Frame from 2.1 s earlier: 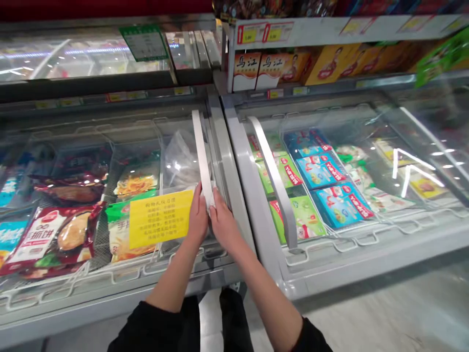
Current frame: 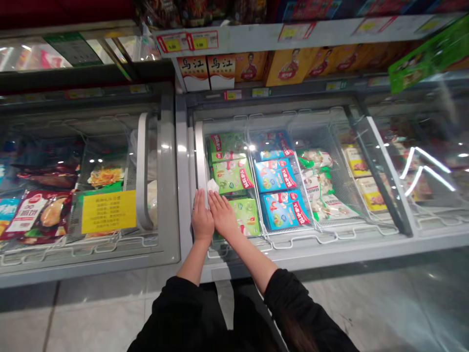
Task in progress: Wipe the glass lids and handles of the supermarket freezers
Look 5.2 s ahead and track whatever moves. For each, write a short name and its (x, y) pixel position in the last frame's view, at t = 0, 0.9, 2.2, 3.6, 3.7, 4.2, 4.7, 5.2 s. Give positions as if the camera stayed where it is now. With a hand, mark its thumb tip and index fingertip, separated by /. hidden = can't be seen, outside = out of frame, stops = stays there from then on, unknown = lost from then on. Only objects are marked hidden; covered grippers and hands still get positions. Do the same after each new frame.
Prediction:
white wiping tissue: (213, 187) (210, 165) (277, 157) (344, 147) (351, 149) (271, 168) (369, 168) (262, 195)
left hand: (205, 207)/(203, 191) (202, 209)/(204, 192) (207, 208)/(206, 189) (251, 186)/(248, 172) (252, 187)/(248, 172) (251, 186)/(249, 172) (252, 187)/(248, 172) (243, 195)/(241, 179)
right hand: (210, 211)/(207, 196) (207, 186)/(205, 171) (274, 171)/(273, 157) (338, 159)/(339, 146) (347, 156)/(350, 144) (271, 183)/(266, 169) (363, 176)/(370, 164) (261, 213)/(258, 196)

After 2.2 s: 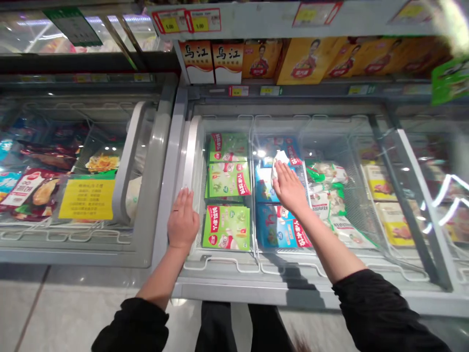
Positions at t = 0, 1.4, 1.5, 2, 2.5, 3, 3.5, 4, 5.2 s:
white wiping tissue: (280, 163) (366, 161) (376, 165) (271, 175) (399, 191) (255, 205) (348, 234) (232, 193) (196, 252)
left hand: (190, 210)/(191, 189) (245, 193)/(244, 176) (246, 193)/(244, 176) (245, 193)/(245, 176) (246, 194)/(244, 176) (233, 202)/(234, 183) (211, 250)/(221, 232) (195, 259)/(203, 243) (165, 264)/(164, 243)
right hand: (275, 180)/(275, 163) (357, 175)/(360, 159) (369, 174)/(375, 159) (269, 192)/(265, 176) (389, 201)/(399, 187) (252, 226)/(251, 206) (333, 246)/(350, 226) (227, 210)/(231, 191) (193, 277)/(192, 253)

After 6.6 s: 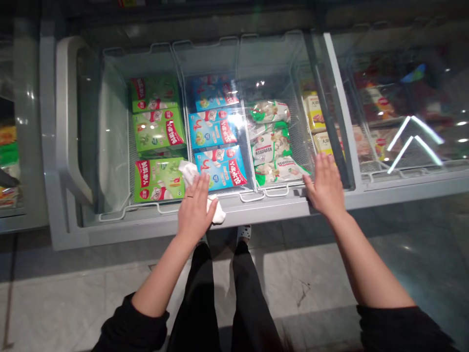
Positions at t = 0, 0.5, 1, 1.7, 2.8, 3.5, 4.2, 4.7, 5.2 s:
white wiping tissue: (199, 190) (302, 155) (297, 172) (327, 180) (321, 79) (280, 59) (252, 46) (314, 57) (328, 46)
left hand: (214, 197)/(209, 174) (313, 167)/(308, 143) (300, 174)/(297, 154) (335, 189)/(337, 181) (325, 83)/(327, 68) (284, 61)/(289, 46) (252, 33)/(249, 43) (318, 44)/(321, 34) (332, 31)/(333, 21)
right hand: (303, 176)/(317, 155) (340, 167)/(349, 150) (351, 168)/(355, 149) (353, 167)/(363, 148) (338, 170)/(359, 148) (327, 87)/(337, 76) (321, 81)/(338, 57) (341, 79)/(349, 66) (345, 56)/(356, 35)

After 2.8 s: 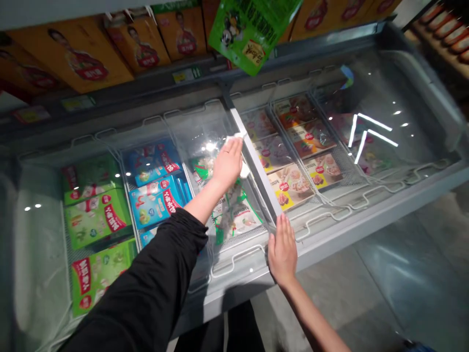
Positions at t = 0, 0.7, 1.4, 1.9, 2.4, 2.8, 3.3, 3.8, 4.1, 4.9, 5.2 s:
white wiping tissue: (237, 153) (196, 140) (170, 130) (229, 130) (239, 117) (149, 150) (240, 124) (115, 155) (194, 127) (113, 165) (157, 173)
left hand: (240, 158)/(240, 142) (199, 144)/(202, 128) (165, 124)/(168, 126) (228, 121)/(229, 110) (238, 107)/(237, 97) (142, 144)/(138, 136) (242, 117)/(241, 107) (124, 152)/(113, 141) (192, 121)/(190, 123) (120, 168)/(114, 155) (153, 175)/(145, 159)
right hand: (272, 236)/(280, 219) (246, 156)/(253, 142) (235, 157)/(242, 137) (250, 156)/(255, 141) (249, 134)/(254, 114) (242, 135)/(243, 118) (247, 136)/(253, 115) (238, 133)/(238, 115) (226, 133)/(228, 120) (225, 133)/(230, 117) (199, 161)/(191, 141)

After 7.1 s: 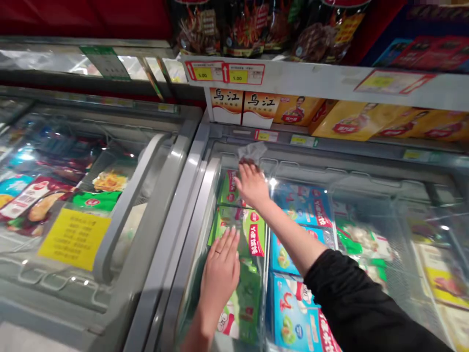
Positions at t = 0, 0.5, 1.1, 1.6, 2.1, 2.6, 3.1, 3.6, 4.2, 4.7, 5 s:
white wiping tissue: (252, 154) (405, 216) (228, 176) (254, 278) (230, 172) (199, 283) (219, 201) (272, 196) (285, 307) (254, 198) (271, 189)
left hand: (232, 255)/(240, 232) (232, 256)/(241, 233) (230, 257)/(239, 233) (222, 265)/(223, 245) (192, 261)/(186, 236) (180, 267)/(182, 241) (197, 268)/(201, 243) (228, 275)/(235, 250) (268, 283)/(270, 257) (260, 282)/(259, 257) (262, 281)/(264, 256)
right hand: (235, 178)/(238, 165) (372, 227)/(388, 211) (234, 202)/(221, 186) (272, 331)/(263, 306) (227, 196)/(229, 177) (207, 325)/(190, 298) (225, 237)/(221, 211) (273, 221)/(271, 198) outside/(302, 340) (252, 230)/(252, 207) (267, 215)/(268, 194)

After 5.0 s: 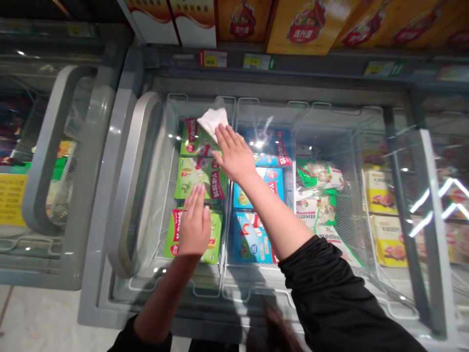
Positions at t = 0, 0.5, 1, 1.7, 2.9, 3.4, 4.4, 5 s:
white wiping tissue: (214, 120) (368, 165) (250, 137) (361, 162) (198, 191) (296, 213) (430, 291) (176, 260)
left hand: (206, 209)/(205, 187) (210, 208)/(214, 189) (200, 218)/(202, 193) (196, 215)/(205, 199) (177, 221)/(192, 218) (184, 220)/(197, 219) (270, 288)/(273, 280) (153, 301)/(173, 285)
right hand: (212, 151)/(214, 129) (347, 194)/(359, 173) (239, 168)/(248, 147) (339, 183)/(360, 172) (198, 229)/(200, 202) (285, 253)/(298, 226) (397, 314)/(419, 294) (176, 320)/(178, 281)

